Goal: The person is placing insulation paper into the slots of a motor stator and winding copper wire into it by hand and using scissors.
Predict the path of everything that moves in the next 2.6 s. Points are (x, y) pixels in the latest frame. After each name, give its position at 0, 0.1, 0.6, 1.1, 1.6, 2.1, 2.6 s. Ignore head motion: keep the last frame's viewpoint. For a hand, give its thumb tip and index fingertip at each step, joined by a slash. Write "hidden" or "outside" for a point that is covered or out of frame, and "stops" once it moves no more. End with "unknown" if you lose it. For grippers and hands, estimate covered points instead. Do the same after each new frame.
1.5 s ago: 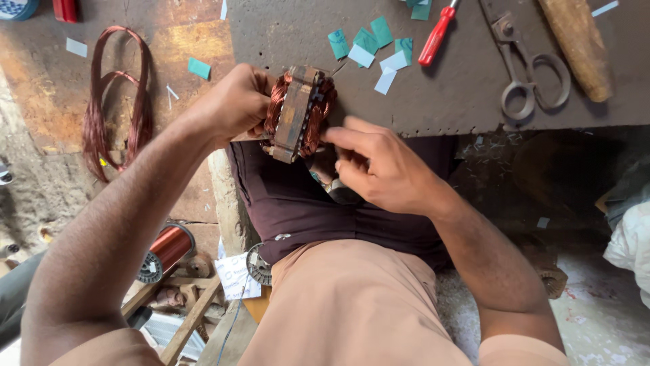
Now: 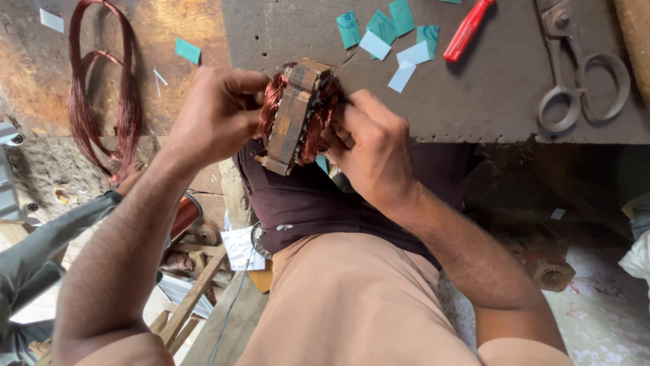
left hand: (255, 110)/(267, 116) (253, 111)/(264, 119) (268, 112)/(271, 115) (272, 108)/(275, 95) (285, 92)/(284, 80) (292, 93)/(289, 89) (285, 92)/(292, 84)
right hand: (325, 134)/(339, 127) (325, 134)/(339, 126) (326, 132)/(334, 122) (322, 130)/(336, 126) (316, 159)/(321, 148) (321, 154)/(324, 146) (323, 149)/(323, 143)

